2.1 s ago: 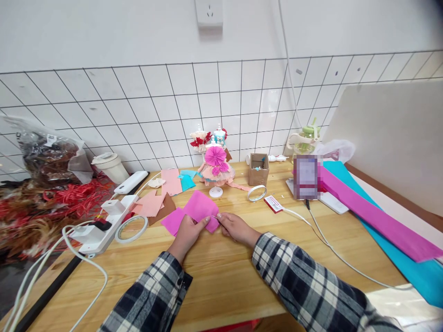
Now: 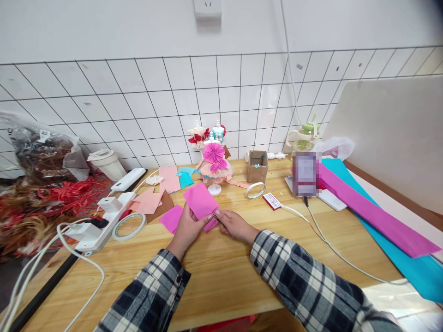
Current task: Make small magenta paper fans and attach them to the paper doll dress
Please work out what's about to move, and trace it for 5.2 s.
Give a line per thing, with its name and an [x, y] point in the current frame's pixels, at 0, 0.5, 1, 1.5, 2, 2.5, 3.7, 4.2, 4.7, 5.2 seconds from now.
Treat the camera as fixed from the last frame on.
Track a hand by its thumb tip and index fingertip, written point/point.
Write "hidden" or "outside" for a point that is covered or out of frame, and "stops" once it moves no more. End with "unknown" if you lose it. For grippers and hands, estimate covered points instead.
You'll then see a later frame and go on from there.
magenta paper sheet: [201, 203] [206, 205] [204, 205] [203, 204] [206, 205] [207, 205] stops
left hand: [212, 215]/[200, 199] [211, 211]/[196, 192] [211, 212]/[192, 191] [210, 212]/[200, 201] [215, 214]/[197, 192] [211, 211]/[199, 193] [211, 211]/[195, 192] [214, 213]/[201, 193] stops

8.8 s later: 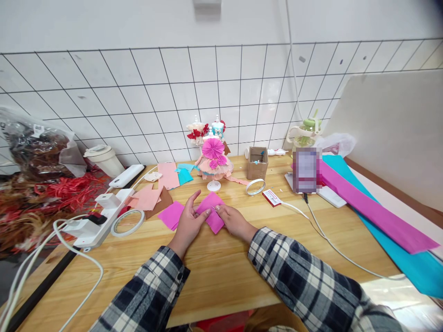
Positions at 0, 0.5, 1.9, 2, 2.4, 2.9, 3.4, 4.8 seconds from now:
left hand: [212, 210]/[202, 191] [210, 209]/[201, 192] [213, 211]/[204, 194] [214, 212]/[204, 193] [211, 209]/[210, 208] [216, 213]/[214, 218] [214, 211]/[212, 215] [213, 211]/[214, 211]

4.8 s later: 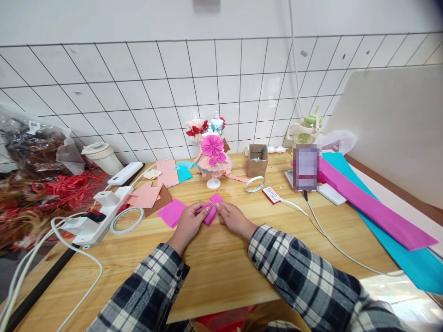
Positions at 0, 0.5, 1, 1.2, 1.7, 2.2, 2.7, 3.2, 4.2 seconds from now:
magenta paper sheet: [211, 211] [180, 198] [208, 214] [207, 214] [202, 212] stops
small black thread snips: [218, 206] [229, 199] [230, 199] [231, 202] stops
white double-sided tape strip: [295, 206] [295, 206] [295, 206] [295, 206] [295, 206] [300, 215] [259, 219] [248, 219] [241, 215]
left hand: [212, 208]/[213, 209] [178, 195]/[176, 190] [211, 216]/[213, 209] [208, 213]/[210, 209] [226, 221]/[229, 220] [243, 226]/[245, 229] [257, 228]/[256, 233] [244, 227]/[241, 228] [240, 216]/[239, 213]
right hand: [216, 204]/[219, 216] [223, 200]/[226, 200] [229, 205]/[227, 194] [233, 207]/[230, 195] [312, 226]/[316, 224] [305, 224]/[304, 228] [255, 230]/[254, 231] [260, 220]/[254, 215] [246, 215]/[245, 214]

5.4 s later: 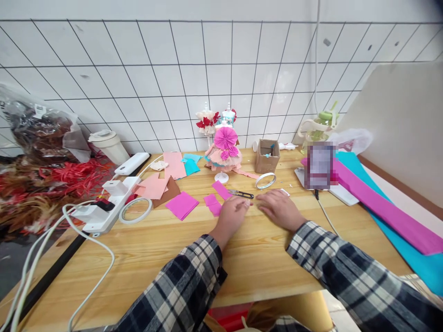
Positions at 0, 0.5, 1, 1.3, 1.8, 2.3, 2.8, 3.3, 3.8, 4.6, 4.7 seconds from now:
white double-sided tape strip: [248, 204] [244, 201] [249, 207] [252, 210] [254, 212] [256, 212] [252, 208] [239, 198] [219, 192] [234, 195] [235, 193]
red and white card: [284, 193] [279, 195] [281, 197] [281, 198] [280, 198] [283, 197] [295, 195] stops
left hand: [249, 202]/[252, 205] [249, 203]/[252, 197] [252, 208]/[256, 208] [254, 210]/[257, 217] [256, 214]/[259, 216] [257, 214]/[259, 216] [254, 211]/[257, 213] [240, 201]/[242, 191] [211, 193]/[219, 186] [223, 201]/[224, 201] [224, 201]/[224, 207]
right hand: [261, 207]/[255, 200] [276, 198]/[286, 171] [288, 188]/[282, 194] [284, 192]/[280, 185] [281, 196]/[281, 187] [291, 202]/[281, 188] [294, 201]/[295, 193] [292, 191]/[301, 183] [225, 204]/[220, 192] [242, 189]/[242, 191] [244, 187]/[244, 189]

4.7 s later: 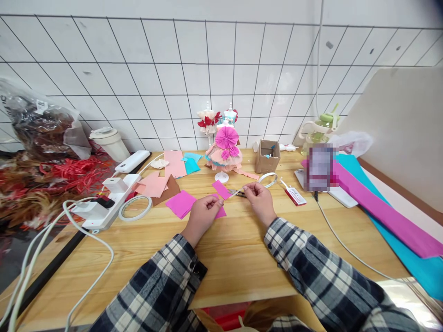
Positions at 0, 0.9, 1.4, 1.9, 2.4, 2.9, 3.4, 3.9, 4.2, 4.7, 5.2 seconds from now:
white double-sided tape strip: [235, 194] [229, 204] [229, 205] [226, 205] [230, 198] [227, 201] [226, 199] [226, 201] [226, 205] stops
left hand: [223, 201]/[223, 207] [229, 207]/[228, 210] [223, 206]/[226, 212] [210, 193]/[214, 198] [232, 210]/[234, 214] [227, 205]/[231, 207] [226, 205]/[231, 207] [224, 206]/[230, 211] [226, 205]/[228, 218] [229, 204]/[231, 218] [224, 212]/[227, 220]
right hand: [244, 187]/[244, 189] [233, 202]/[236, 205] [233, 204]/[235, 206] [235, 200]/[237, 203] [239, 195]/[242, 198] [230, 202]/[228, 203] [229, 204]/[226, 204] stops

